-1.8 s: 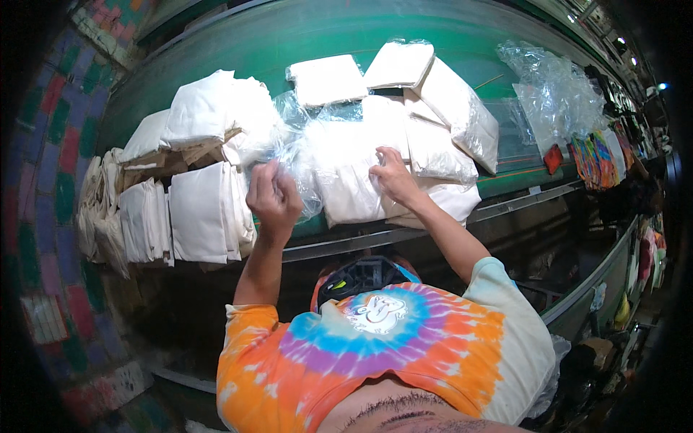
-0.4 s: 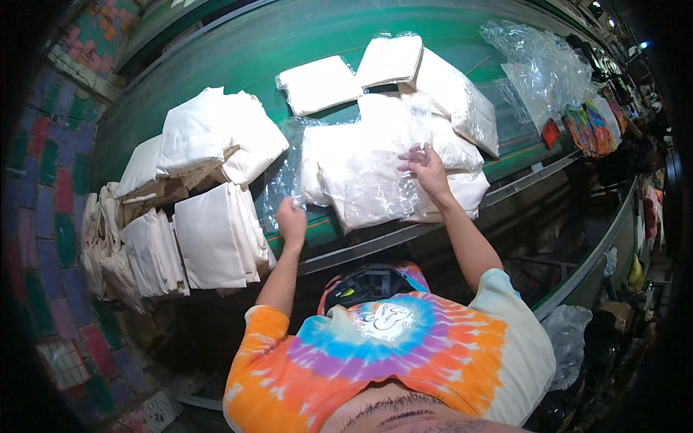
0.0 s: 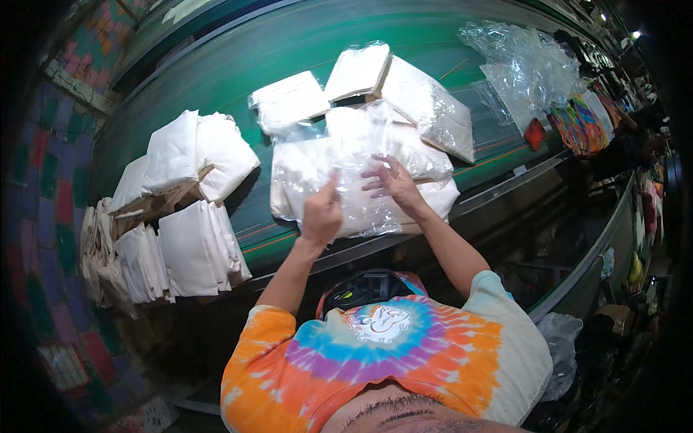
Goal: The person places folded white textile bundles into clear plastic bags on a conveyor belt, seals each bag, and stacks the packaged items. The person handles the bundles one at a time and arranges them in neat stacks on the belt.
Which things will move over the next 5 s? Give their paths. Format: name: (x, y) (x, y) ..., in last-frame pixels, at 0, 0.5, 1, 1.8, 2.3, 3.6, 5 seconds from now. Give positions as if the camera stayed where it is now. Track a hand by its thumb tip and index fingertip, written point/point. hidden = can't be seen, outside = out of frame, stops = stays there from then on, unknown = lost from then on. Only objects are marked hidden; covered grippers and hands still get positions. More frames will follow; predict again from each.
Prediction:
clear plastic bag: (352, 173) (442, 152) (468, 122) (479, 88) stops
folded white textile bundle: (417, 155) (417, 155) (417, 155) (417, 155) (402, 153) (385, 178) (384, 178)
clear plastic bag: (417, 155) (417, 155) (417, 155) (417, 155) (402, 153) (385, 178) (384, 178)
left hand: (334, 196)/(336, 175) (414, 175)/(415, 169) (398, 162)/(396, 155) (384, 159)/(381, 148) (404, 172)/(403, 163) (403, 177)/(395, 161) (403, 181)/(393, 162)
right hand: (379, 170)/(372, 160) (450, 165)/(446, 155) (487, 141)/(490, 123) (448, 142)/(448, 139) (424, 164)/(425, 161) (411, 167)/(402, 150) (409, 177)/(404, 166)

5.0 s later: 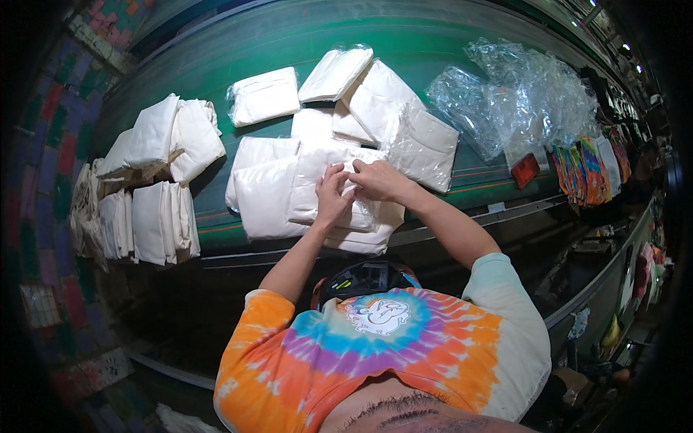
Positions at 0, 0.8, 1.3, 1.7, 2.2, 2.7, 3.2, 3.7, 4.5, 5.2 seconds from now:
clear plastic bag: (334, 188) (334, 188) (334, 188) (334, 187) (334, 187) (335, 188) (334, 188) (335, 187) (347, 188) (348, 184)
left hand: (355, 194)/(349, 174) (363, 198)/(347, 167) (361, 199)/(348, 167) (363, 198)/(348, 166) (363, 199)/(348, 166) (363, 199)/(347, 165) (361, 199)/(345, 165) (365, 198)/(343, 164) (367, 189)/(364, 177) (358, 189)/(374, 172)
right hand: (359, 192)/(357, 180) (358, 182)/(360, 180) (360, 188)/(359, 182) (355, 179)/(357, 172) (358, 190)/(354, 181) (352, 183)/(353, 177) (350, 173)/(357, 172) (355, 165)/(359, 168) (418, 172)/(413, 176) (433, 184)/(427, 186)

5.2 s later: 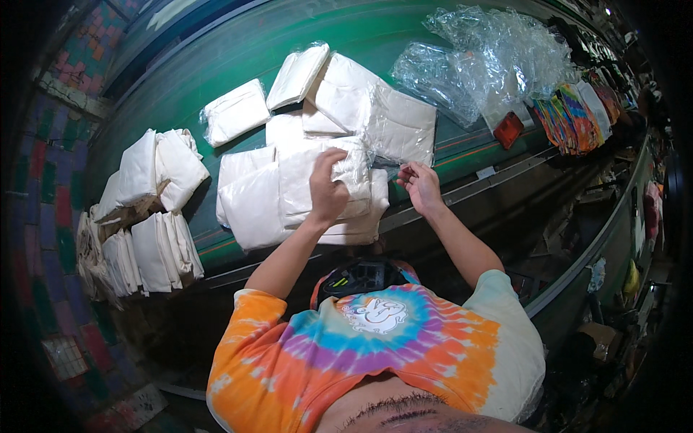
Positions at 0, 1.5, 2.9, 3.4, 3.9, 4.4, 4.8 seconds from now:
left hand: (336, 182)/(347, 162) (372, 183)/(352, 165) (367, 178)/(365, 177) (356, 183)/(344, 173) (371, 174)/(369, 176) (282, 167)/(270, 166) (271, 160)/(279, 162)
right hand: (413, 162)/(407, 165) (377, 162)/(376, 157) (375, 176)/(369, 169) (387, 175)/(385, 170) (369, 177)/(376, 175) (349, 171)/(356, 176) (347, 176)/(350, 160)

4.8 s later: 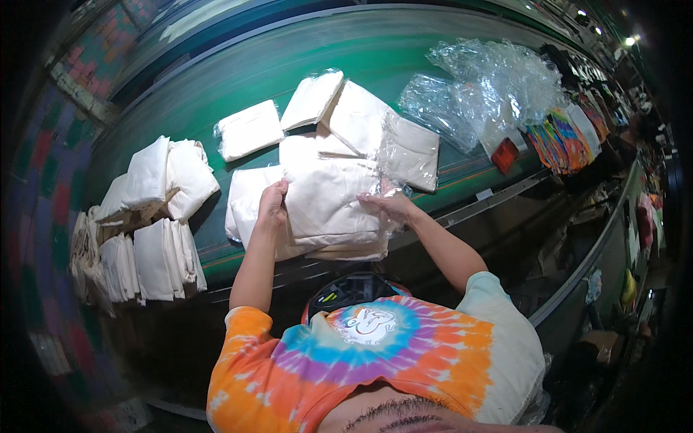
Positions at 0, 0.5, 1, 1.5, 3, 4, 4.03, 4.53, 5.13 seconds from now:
folded white textile bundle: (334, 201) (372, 201) (426, 209) (411, 188) (412, 162) (239, 228) (235, 229) (233, 260) (235, 244)
clear plastic bag: (338, 199) (326, 187) (305, 202) (364, 210) stops
folded white textile bundle: (254, 219) (254, 219) (254, 219) (254, 219) (284, 219) (260, 206) (259, 206) (249, 201) (282, 190)
clear plastic bag: (254, 219) (254, 219) (254, 219) (254, 219) (284, 219) (260, 206) (259, 206) (249, 201) (282, 190)
folded white textile bundle: (249, 182) (249, 182) (249, 182) (249, 182) (249, 182) hidden hidden hidden (268, 178)
left hand: (285, 178)/(292, 180) (261, 155)/(266, 159) (261, 160)/(250, 156) (282, 152)/(279, 147) (294, 197)/(282, 188) (221, 242)/(227, 230) (211, 245)/(217, 233) (202, 265)/(210, 249) (210, 248)/(225, 235)
right hand: (360, 194)/(361, 181) (405, 200)/(415, 182) (459, 216)/(457, 209) (451, 184)/(447, 178) (461, 165)/(442, 162) (292, 234)/(290, 212) (283, 244)/(282, 218) (239, 249)/(230, 225) (281, 226)/(270, 216)

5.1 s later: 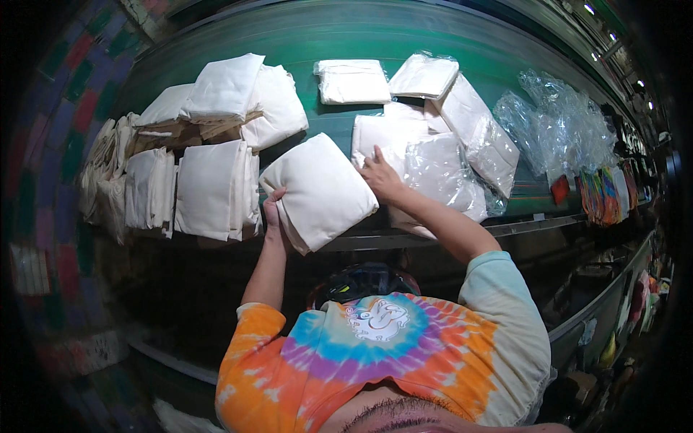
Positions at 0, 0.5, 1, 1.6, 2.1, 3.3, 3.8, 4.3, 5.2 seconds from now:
clear plastic bag: (446, 173) (446, 173) (478, 176) (527, 128) (532, 136) stops
folded white textile bundle: (392, 152) (420, 150) (439, 175) (456, 181) (446, 170) (442, 167) (437, 167) (436, 168) (453, 170)
clear plastic bag: (392, 152) (420, 150) (439, 175) (456, 181) (446, 170) (441, 170) (436, 169) (436, 168) (453, 170)
folded white textile bundle: (366, 135) (386, 152) (405, 158) stops
left hand: (283, 190)/(302, 180) (296, 164)/(290, 144) (423, 179)/(404, 164) (433, 179)/(401, 159) (419, 156)/(398, 137) (434, 194)/(436, 175) (440, 189)/(439, 159) (443, 193)/(436, 161) (449, 191)/(447, 193)
right hand: (362, 188)/(353, 174) (394, 191)/(383, 182) (460, 183)/(470, 164) (539, 136)/(540, 134) (466, 177)/(473, 150) (446, 198)/(452, 192) (445, 189)/(447, 185) (461, 173)/(467, 155) (478, 188)/(483, 180)

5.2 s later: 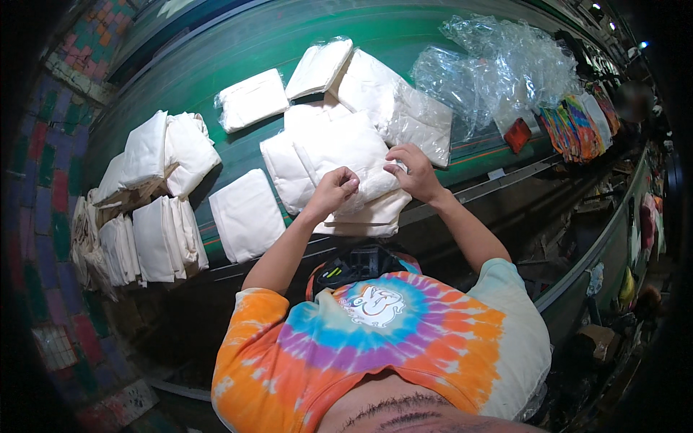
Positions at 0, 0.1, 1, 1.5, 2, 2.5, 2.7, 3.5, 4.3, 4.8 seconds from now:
folded white textile bundle: (346, 162) (346, 163) (344, 161) (345, 162) (346, 162) (343, 161) (343, 160) (346, 164) (367, 172) (365, 185)
clear plastic bag: (346, 162) (346, 163) (344, 161) (345, 162) (346, 162) (343, 161) (343, 160) (347, 167) (378, 180) (377, 186)
left hand: (358, 182)/(358, 185) (358, 181)/(357, 185) (345, 172)/(353, 167) (351, 210)/(349, 197) (372, 207)/(370, 200) (365, 195)/(363, 197) (366, 195)/(364, 196) (357, 202)/(352, 196) (332, 150)/(319, 140) (317, 165)/(326, 171)
right hand: (387, 170)/(390, 161) (385, 179)/(388, 169) (380, 201)/(378, 190) (378, 204)/(375, 191) (380, 205)/(374, 192) (380, 196)/(379, 189) (379, 198)/(377, 192) (381, 202)/(375, 198) (408, 183)/(408, 191) (395, 187)/(391, 177)

